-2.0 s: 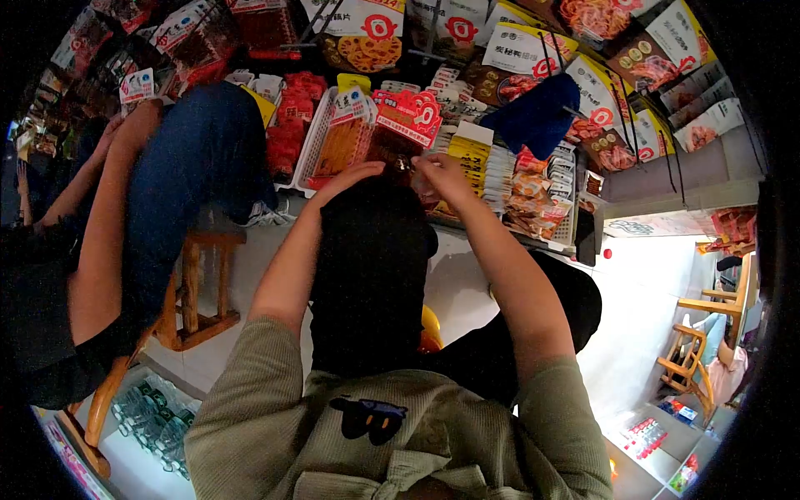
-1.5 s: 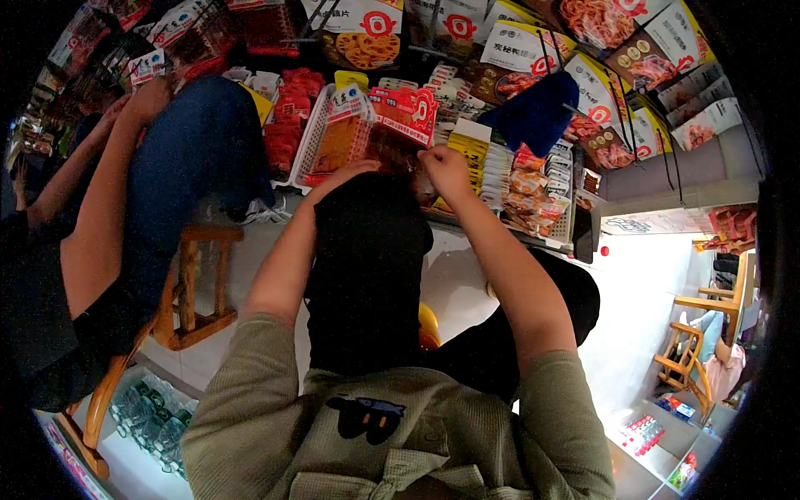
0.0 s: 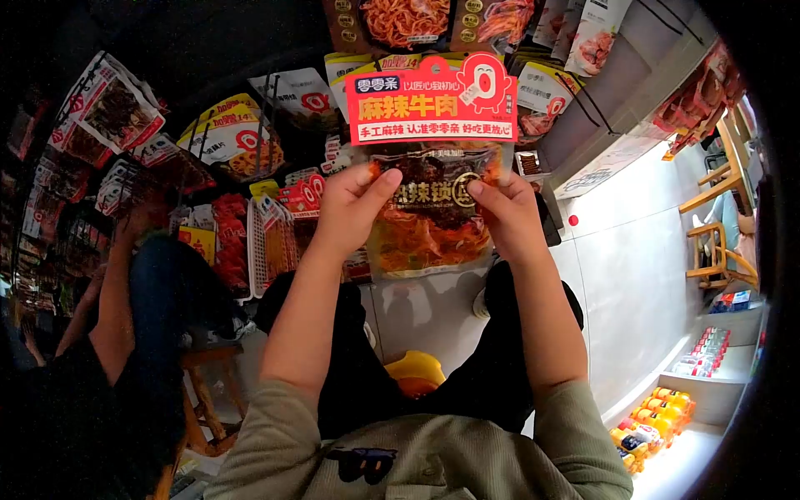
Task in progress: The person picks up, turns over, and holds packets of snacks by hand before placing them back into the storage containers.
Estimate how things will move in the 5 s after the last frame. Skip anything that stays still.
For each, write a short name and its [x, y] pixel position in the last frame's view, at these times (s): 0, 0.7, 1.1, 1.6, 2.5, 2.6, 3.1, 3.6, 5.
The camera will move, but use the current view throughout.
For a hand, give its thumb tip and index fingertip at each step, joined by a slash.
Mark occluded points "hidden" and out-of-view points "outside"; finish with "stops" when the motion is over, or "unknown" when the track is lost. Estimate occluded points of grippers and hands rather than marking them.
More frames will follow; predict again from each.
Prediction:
spicy beef packet with red header: [431, 172] [418, 175] [425, 174] [426, 175] [425, 177] [426, 175] [470, 159] [493, 150] [443, 173]
left hand: [394, 173]/[384, 197] [383, 176]/[382, 189] [391, 177]/[390, 191] [390, 174]/[387, 189] [383, 165]/[379, 189] [377, 163]/[377, 188] [363, 157]/[384, 165] [470, 213]/[467, 163] [377, 170]/[398, 154]
right hand: [472, 185]/[470, 174] [456, 186]/[449, 181] [463, 186]/[458, 183] [461, 184]/[454, 182] [488, 168]/[470, 163] [493, 161]/[469, 148] [529, 155]/[512, 139] [527, 174]/[521, 151] [518, 171]/[522, 154]

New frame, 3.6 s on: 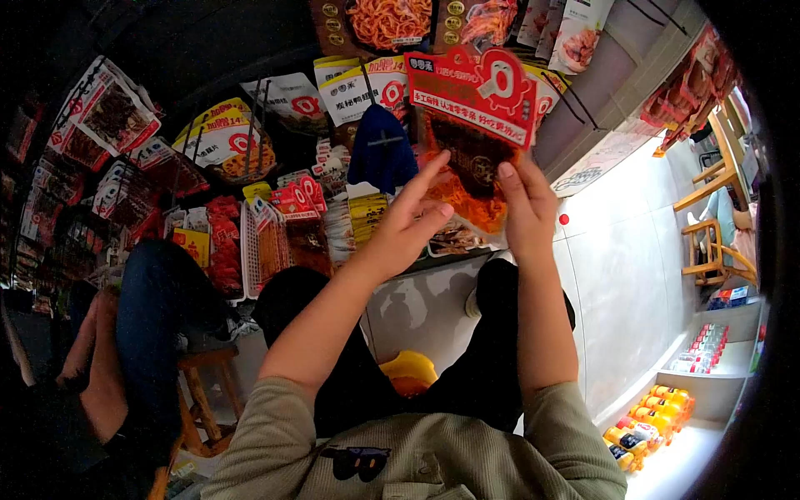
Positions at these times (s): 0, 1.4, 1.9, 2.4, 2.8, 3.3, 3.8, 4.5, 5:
spicy beef packet with red header: [471, 145] [424, 169] [443, 179] [447, 179] [444, 180] [434, 178] [424, 178] [433, 177] [439, 178]
left hand: [450, 207]/[447, 159] [360, 167]/[381, 152] [377, 178]/[400, 163] [385, 182]/[406, 168] [385, 183]/[406, 172] [373, 182]/[395, 171] [363, 181]/[384, 169] [372, 179]/[394, 167] [384, 178]/[401, 171]
right hand: [506, 167]/[501, 146] [497, 165]/[501, 149] [523, 156]/[504, 139] [527, 161]/[506, 145] [524, 160]/[505, 144] [511, 156]/[492, 141] [503, 153]/[483, 141] [511, 154]/[490, 143] [514, 159]/[498, 144]

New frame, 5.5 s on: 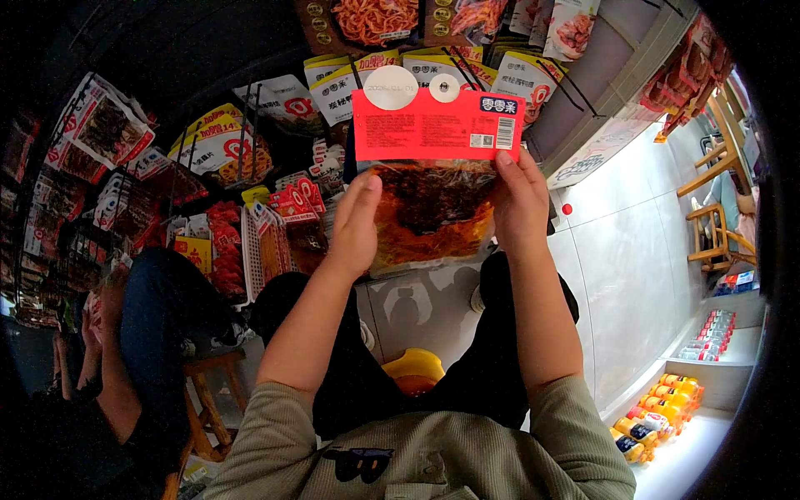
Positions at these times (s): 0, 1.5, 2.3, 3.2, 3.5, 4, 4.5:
spicy beef packet with red header: [434, 172] [291, 194] [275, 206] [191, 113] [203, 103] [210, 67] [213, 31]
left hand: [370, 177]/[391, 167] [276, 203]/[276, 182] [195, 189]/[211, 167] [101, 102]/[117, 84] [118, 84]/[134, 69] [145, 49]/[161, 47] [173, 87]/[180, 85]
right hand: [505, 154]/[491, 136] [304, 245]/[293, 215] [303, 129]/[299, 126] [175, 16]/[186, 17] [187, 7]/[197, 15] [240, 62]/[242, 72] [237, 25]/[241, 31]

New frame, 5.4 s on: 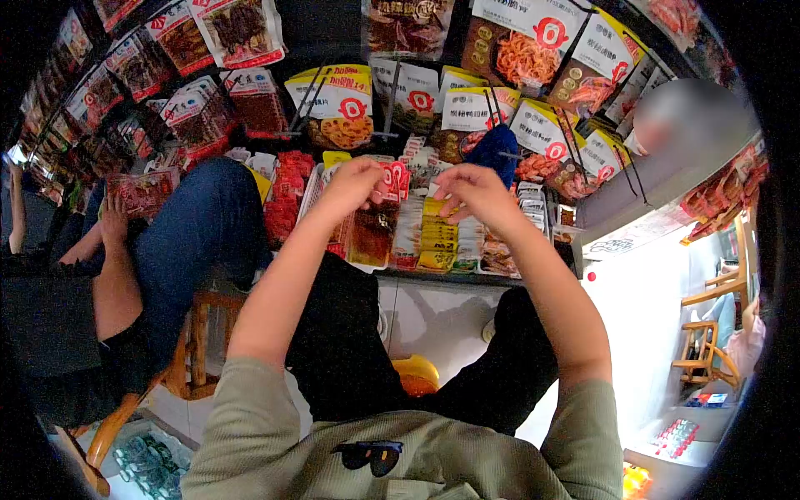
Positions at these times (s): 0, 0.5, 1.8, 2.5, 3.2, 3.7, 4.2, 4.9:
spicy beef packet with red header and price sticker: [375, 215] [373, 197] [486, 212] [537, 203] [531, 206] [529, 207] stops
left hand: [380, 172]/[384, 179] [416, 199]/[410, 197] [434, 164]/[442, 181] [503, 166]/[506, 172] [497, 167]/[502, 172] stops
right hand: [449, 185]/[440, 183] [402, 197]/[404, 189] [538, 193]/[526, 189] [589, 192]/[579, 185] [585, 202]/[571, 192] [580, 201]/[567, 190] [579, 201]/[565, 189] [575, 197]/[558, 191]

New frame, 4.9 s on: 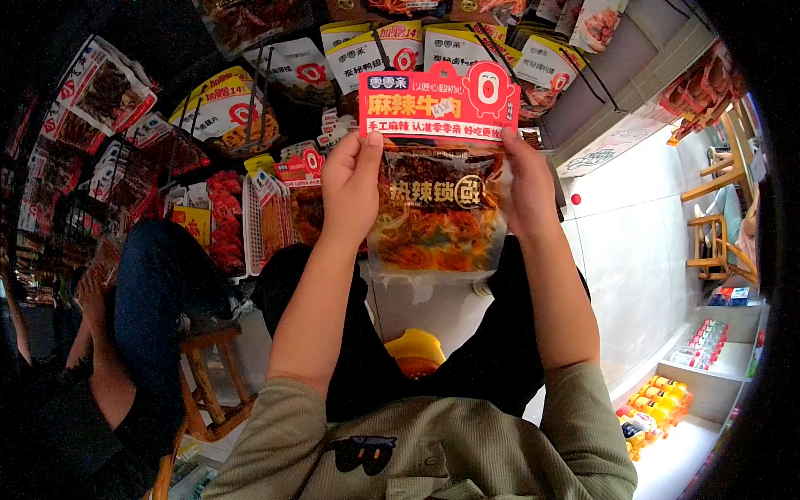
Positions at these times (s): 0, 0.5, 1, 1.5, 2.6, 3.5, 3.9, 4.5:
left hand: [377, 132]/[391, 135] [389, 136]/[397, 139] [390, 137]/[397, 141] [371, 131]/[380, 131] [403, 150]/[408, 148] [380, 135]/[390, 145] [369, 139]/[381, 138] [367, 137]/[380, 137]
right hand: [512, 131]/[487, 129] [480, 150]/[467, 145] [475, 155]/[466, 149] [467, 162]/[459, 165] [464, 164]/[460, 153] [498, 136]/[477, 132] [510, 128]/[482, 126] [498, 132]/[473, 141]

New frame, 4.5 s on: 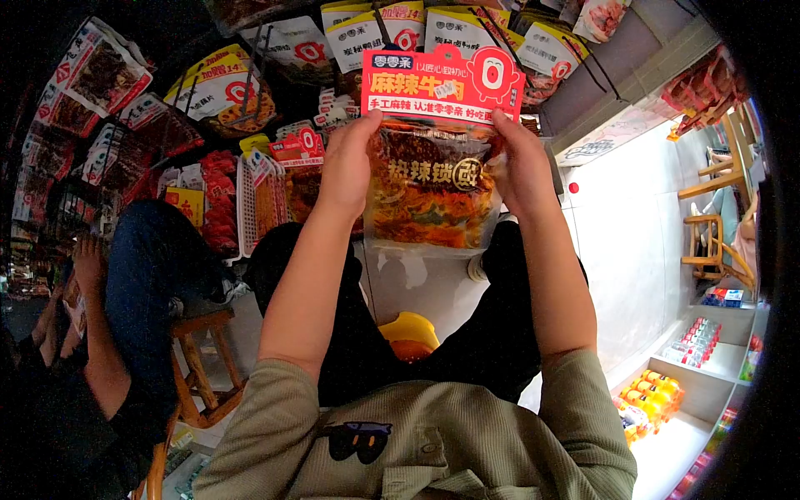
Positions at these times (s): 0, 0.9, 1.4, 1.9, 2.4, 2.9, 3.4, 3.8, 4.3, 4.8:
spicy beef packet with red header and price sticker: [436, 150] [503, 149] [478, 146] [474, 164] [441, 155] [398, 150] [389, 146] [402, 146] [414, 150] [414, 145]
left hand: [366, 111]/[379, 114] [463, 168]/[467, 147] [484, 187]/[469, 130] [458, 161]/[465, 158] [391, 140]/[399, 118] [337, 131]/[355, 120] [334, 130]/[351, 131] [346, 129]/[358, 131] [382, 143]/[380, 125] [398, 150]/[385, 123]
right hand: [501, 111]/[475, 119] [550, 126]/[530, 130] [481, 156]/[483, 148] [510, 137]/[490, 145] [537, 108]/[517, 105] [465, 101]/[450, 90] [454, 102]/[439, 88] [445, 122]/[448, 93] [443, 157]/[458, 111] [442, 153]/[460, 108]

